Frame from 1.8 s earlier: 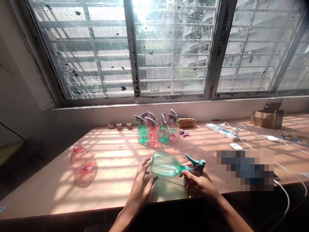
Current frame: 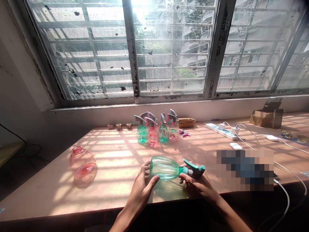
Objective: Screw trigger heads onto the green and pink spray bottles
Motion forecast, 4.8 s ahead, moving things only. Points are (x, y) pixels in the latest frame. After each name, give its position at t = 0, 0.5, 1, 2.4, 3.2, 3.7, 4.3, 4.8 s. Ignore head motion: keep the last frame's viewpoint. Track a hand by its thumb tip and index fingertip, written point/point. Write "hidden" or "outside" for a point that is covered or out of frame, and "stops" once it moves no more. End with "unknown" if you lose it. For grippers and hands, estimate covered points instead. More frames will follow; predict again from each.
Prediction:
left hand: (157, 174)/(155, 164) (160, 178)/(155, 164) (159, 179)/(156, 163) (155, 173)/(155, 165) (157, 174)/(156, 169) (162, 183)/(155, 170) (160, 178)/(156, 166) (156, 173)/(155, 168)

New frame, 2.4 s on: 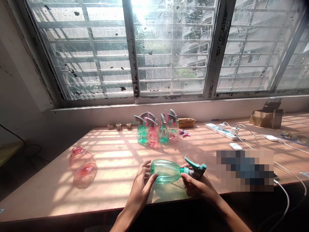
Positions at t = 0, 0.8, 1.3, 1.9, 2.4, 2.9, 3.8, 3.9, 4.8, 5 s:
green spray bottle with trigger head: (168, 171) (166, 171) (168, 170) (170, 167) (169, 166) (167, 168) (168, 167) (166, 168) (166, 165) (166, 167)
left hand: (155, 173)/(155, 165) (157, 174)/(156, 169) (162, 184)/(155, 170) (160, 179)/(156, 166) (156, 174)/(155, 168) (157, 174)/(155, 165) (159, 177)/(154, 167) (156, 172)/(153, 168) (156, 175)/(152, 161) (157, 175)/(153, 166)

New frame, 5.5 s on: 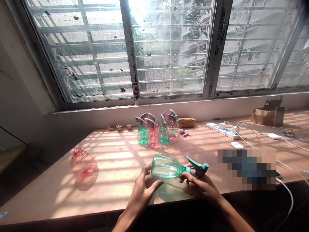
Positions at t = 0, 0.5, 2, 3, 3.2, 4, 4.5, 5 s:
right hand: (184, 173)/(183, 171) (185, 171)/(185, 170) (184, 172)/(183, 170) (186, 172)/(185, 172) (185, 172)/(185, 171) (185, 172)/(184, 170) (182, 176)/(183, 175) (182, 178)/(184, 179)

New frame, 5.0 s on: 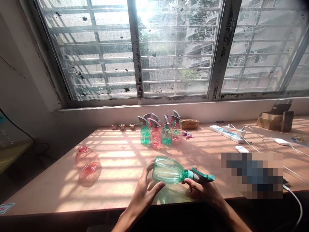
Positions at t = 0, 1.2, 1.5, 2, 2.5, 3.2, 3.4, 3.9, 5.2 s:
green spray bottle with trigger head: (170, 170) (169, 171) (173, 169) (172, 168) (174, 166) (174, 171) (172, 173) (168, 176) (183, 146)
left hand: (161, 180)/(156, 162) (161, 179)/(156, 160) (164, 183)/(157, 161) (162, 181)/(158, 160) (159, 178)/(159, 162) (160, 181)/(158, 165) (159, 178)/(156, 162) (159, 178)/(150, 158) (169, 194)/(167, 171)
right hand: (185, 179)/(186, 181) (185, 178)/(184, 176) (188, 173)/(186, 172) (188, 172)/(187, 173) (188, 170)/(190, 176) (189, 170)/(189, 182) (188, 173)/(188, 181) (183, 181)/(185, 183) (180, 130)/(185, 135)

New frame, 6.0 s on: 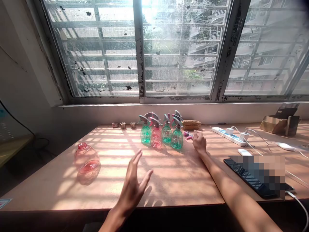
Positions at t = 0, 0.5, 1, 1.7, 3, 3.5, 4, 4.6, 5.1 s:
clear pink bottle: (87, 162) (91, 162) (149, 168) (154, 166) (166, 169) stops
pink and grey trigger head: (188, 136) (187, 136) (193, 146) (212, 182) (188, 181) (189, 182) (191, 184) (195, 182) (196, 181)
left hand: (148, 170)/(140, 152) (96, 160)/(82, 155) (148, 179)/(142, 158) (148, 178)/(152, 159) (157, 170)/(156, 159) (156, 172)/(156, 166) (158, 176)/(155, 163) stops
right hand: (191, 134)/(192, 134) (188, 141)/(189, 138) unknown

